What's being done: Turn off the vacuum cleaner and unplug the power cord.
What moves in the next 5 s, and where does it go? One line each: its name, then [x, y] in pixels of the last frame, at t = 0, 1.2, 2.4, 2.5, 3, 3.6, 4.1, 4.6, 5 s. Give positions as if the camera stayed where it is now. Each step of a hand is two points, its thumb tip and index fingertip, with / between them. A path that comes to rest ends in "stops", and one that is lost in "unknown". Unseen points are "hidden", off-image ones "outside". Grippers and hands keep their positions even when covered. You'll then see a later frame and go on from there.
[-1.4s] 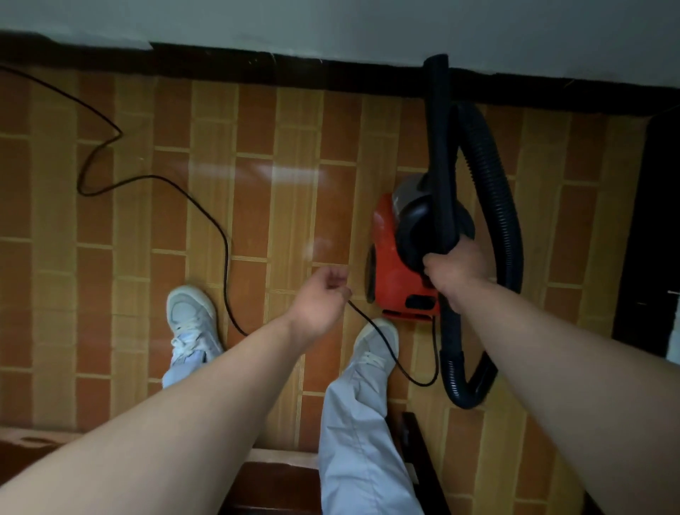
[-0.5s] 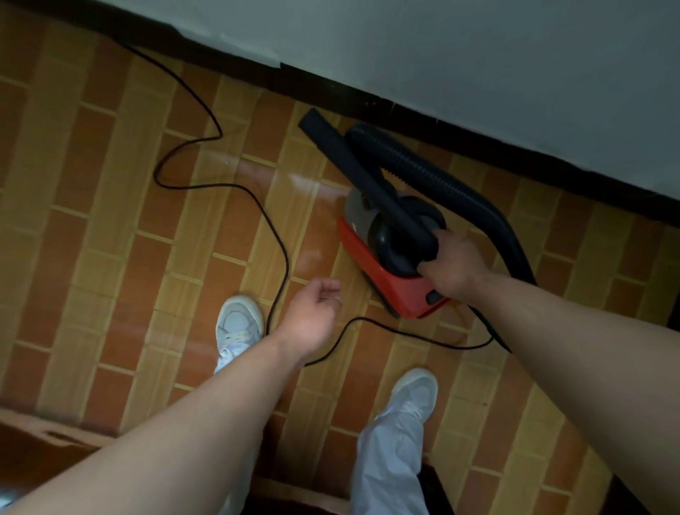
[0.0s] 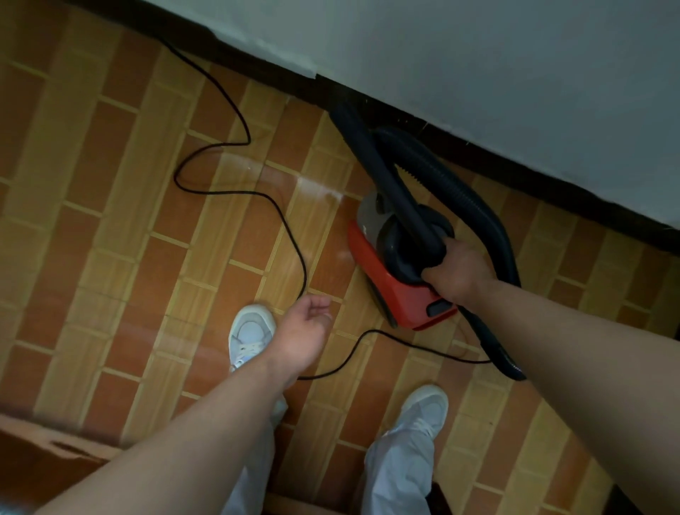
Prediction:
black vacuum hose with tube: [494, 239] [420, 369] stops
black power cord: [300, 260] [300, 260] [300, 260] [300, 260] [300, 260] [186, 171] [191, 165] [172, 173] [243, 207]
left hand: [327, 315]/[331, 301] [299, 338]/[303, 324] unknown
right hand: [426, 271]/[425, 258] [392, 314]/[414, 295] unknown

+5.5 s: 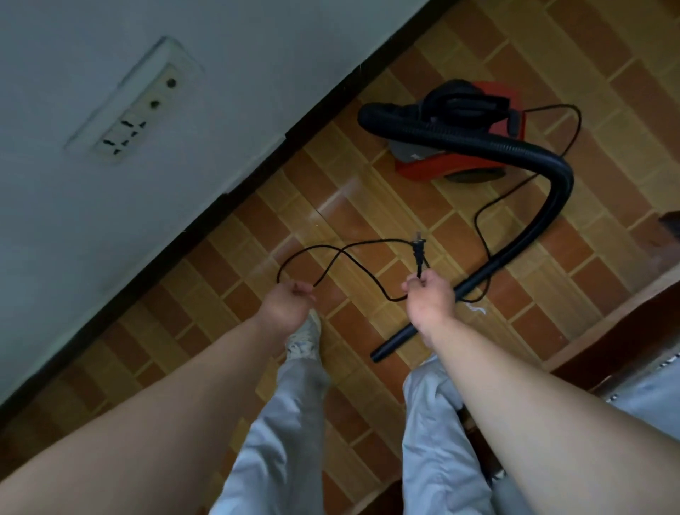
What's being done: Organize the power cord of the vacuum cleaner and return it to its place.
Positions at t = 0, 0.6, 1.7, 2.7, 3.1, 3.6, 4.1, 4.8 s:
black vacuum hose with tube: [560, 175] [560, 175] [560, 175] [560, 175] [560, 175] [532, 189] [499, 181] [551, 178]
black power cord: [356, 255] [362, 242] [367, 223] [431, 227] [453, 269] [473, 260] [487, 261] [484, 278]
left hand: [310, 297]/[311, 291] [337, 262]/[324, 225] [353, 230]/[351, 237] [464, 221]/[448, 231] [531, 234]/[505, 240] [545, 167]/[530, 171] [508, 152]/[490, 159] [519, 128]/[521, 142]
right hand: [414, 275]/[404, 282] [391, 254]/[387, 261] [392, 276]/[389, 269] [453, 244]/[440, 249] [463, 274]/[461, 268] [491, 254]/[489, 259] [500, 248]/[494, 257] [501, 267]/[495, 275]

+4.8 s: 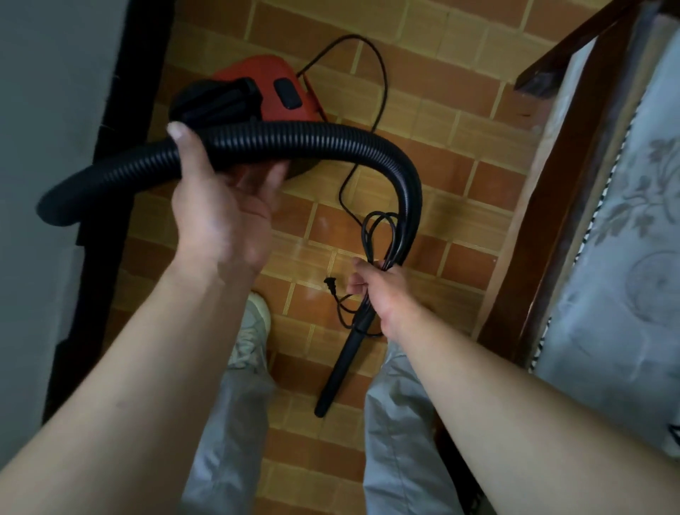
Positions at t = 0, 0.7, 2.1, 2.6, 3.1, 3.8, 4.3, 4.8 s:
black vacuum hose with tube: [324, 141] [289, 245] [290, 154] [245, 280] [280, 318] [235, 248] [242, 223] [289, 196]
black power cord: [372, 260] [309, 268] [328, 267] [290, 287] [316, 239] [323, 229] [376, 107] [386, 131]
left hand: [186, 134]/[233, 136] [208, 250]/[244, 254] [261, 168]/[269, 141] [171, 391]/[166, 314] [228, 302]/[221, 267] [227, 211]/[220, 207] [251, 205]/[231, 206] [304, 191]/[285, 188]
right hand: [353, 260]/[353, 270] [362, 175]/[335, 199] [303, 257]/[303, 259] [312, 213]/[288, 211] [280, 201]/[278, 223] [287, 235]/[304, 233] [360, 86]/[358, 98] [380, 138]/[383, 141]

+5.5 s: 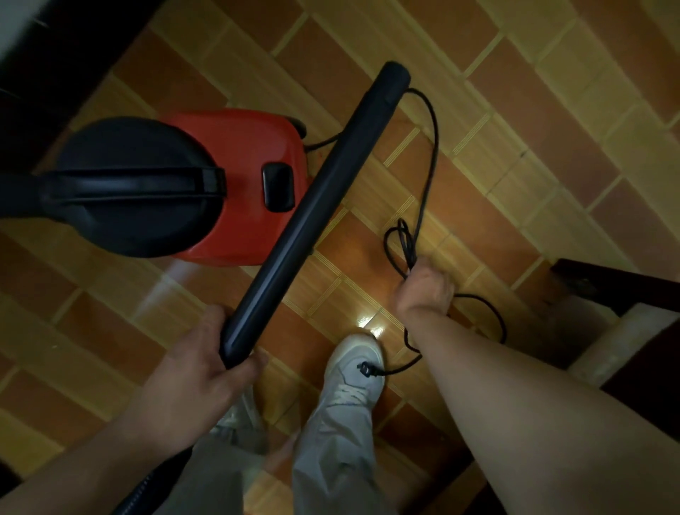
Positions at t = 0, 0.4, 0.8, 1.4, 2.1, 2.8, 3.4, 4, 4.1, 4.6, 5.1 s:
red and black vacuum cleaner: [181, 188] [181, 188] [181, 188] [194, 194] [194, 212] [219, 238] hidden outside outside outside outside
black vacuum hose with tube: [250, 324] [245, 306] [186, 279] [29, 321] outside outside hidden hidden hidden hidden outside
black power cord: [409, 265] [432, 236] [367, 143] [147, 133] [85, 177] [148, 220] hidden hidden hidden hidden outside
left hand: [266, 357]/[246, 344] [264, 341]/[242, 326] [220, 313]/[188, 293] [88, 336]/[45, 336] [27, 331]/outside outside unknown
right hand: [409, 282]/[415, 270] [418, 251]/[419, 253] [349, 171]/[353, 182] [68, 90]/[72, 94] [76, 269]/[64, 199] [121, 253]/[101, 240] unknown

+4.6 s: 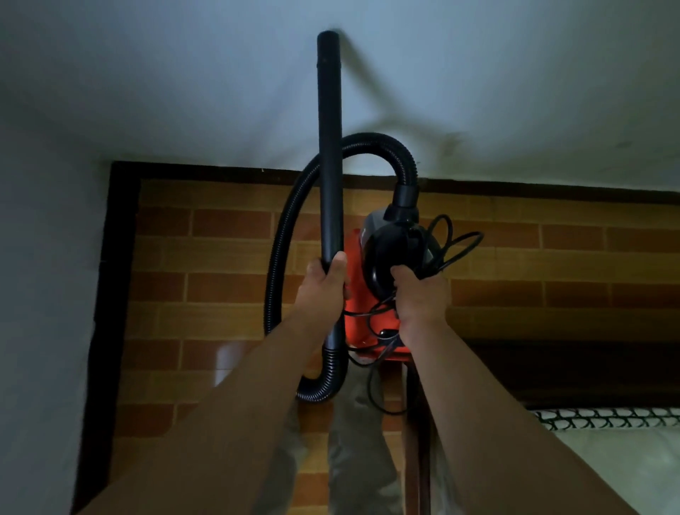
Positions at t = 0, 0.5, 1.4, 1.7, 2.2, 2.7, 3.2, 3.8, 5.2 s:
red and black vacuum cleaner: [391, 278] [409, 246] [363, 246] [361, 246] [358, 249] [359, 248] [357, 249] [361, 251] [366, 249]
black vacuum hose with tube: [333, 234] [368, 224] [336, 231] [331, 233] [355, 215] [364, 207] [345, 224] [330, 232] [334, 237]
black power cord: [430, 265] [439, 231] [380, 238] [378, 237] [379, 239] [377, 236] [379, 240] [382, 244] [412, 245]
left hand: [340, 249]/[343, 268] [380, 240]/[375, 251] [339, 247]/[331, 249] [333, 249]/[327, 244] [349, 228]/[349, 210] [362, 216]/[366, 200] [345, 235]/[339, 232] [334, 245]/[324, 238] [400, 262]/[406, 266]
right hand: [394, 268]/[402, 261] [409, 236]/[416, 228] [355, 240]/[361, 236] [354, 239]/[359, 236] [354, 240]/[358, 236] [355, 242]/[359, 236] [355, 235]/[361, 237] [359, 239]/[364, 234] [406, 209]/[412, 205]

